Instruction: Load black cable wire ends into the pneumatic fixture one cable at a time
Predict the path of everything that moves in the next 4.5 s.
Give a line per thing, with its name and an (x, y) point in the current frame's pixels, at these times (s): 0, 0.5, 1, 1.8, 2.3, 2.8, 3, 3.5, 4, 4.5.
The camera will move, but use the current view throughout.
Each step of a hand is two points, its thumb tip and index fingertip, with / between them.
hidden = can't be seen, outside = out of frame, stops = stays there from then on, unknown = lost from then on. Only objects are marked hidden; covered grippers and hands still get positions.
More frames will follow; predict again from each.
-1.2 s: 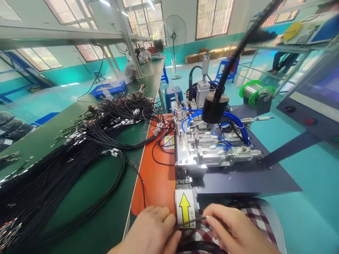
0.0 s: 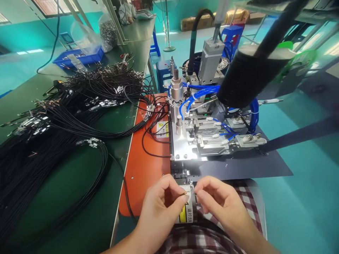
black cable with stripped wire ends: (130, 209) (128, 212) (129, 213) (128, 213) (129, 212) (126, 205) (126, 204) (127, 203) (129, 203) (128, 205)
left hand: (188, 196)/(181, 199) (187, 196)/(180, 202) (192, 194)/(182, 194) (187, 188)/(187, 199) (188, 192)/(189, 193) (185, 184)/(182, 189) (184, 183)/(182, 188) (184, 182)/(183, 189) (186, 184)/(183, 192) (188, 189)/(183, 194)
right hand: (194, 189)/(196, 195) (191, 193)/(194, 200) (189, 191)/(192, 201) (191, 196)/(195, 207) (192, 192)/(193, 203) (191, 185)/(190, 189) (189, 182)/(186, 181) (192, 184)/(190, 190) (189, 186)/(190, 189) (188, 187)/(192, 197)

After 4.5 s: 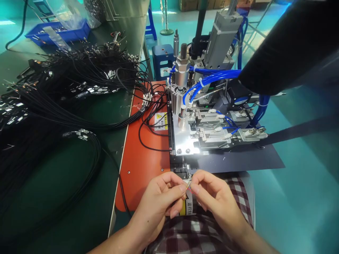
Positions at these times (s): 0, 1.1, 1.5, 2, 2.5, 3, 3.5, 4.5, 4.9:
black cable with stripped wire ends: (125, 205) (122, 208) (122, 207) (121, 207) (120, 195) (121, 196) stops
left hand: (190, 185)/(185, 191) (192, 187)/(186, 194) (191, 184)/(184, 191) (187, 191)/(193, 194) (180, 176)/(187, 177) (182, 173)/(187, 169) stops
right hand: (190, 183)/(194, 192) (189, 188)/(192, 195) (190, 187)/(191, 191) (191, 183)/(195, 192) (193, 170)/(197, 178) (192, 164)/(195, 171) stops

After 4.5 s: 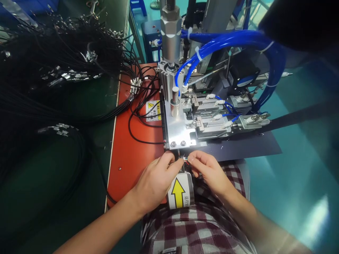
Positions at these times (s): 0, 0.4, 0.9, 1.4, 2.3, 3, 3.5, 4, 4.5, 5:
right hand: (187, 156)/(191, 166) (188, 157)/(190, 165) (188, 156)/(189, 161) (188, 157)/(189, 163) (186, 156)/(188, 162) (187, 156)/(189, 162) (188, 155)/(189, 163) (188, 159)/(190, 165) (185, 155)/(186, 159) (186, 155)/(189, 163)

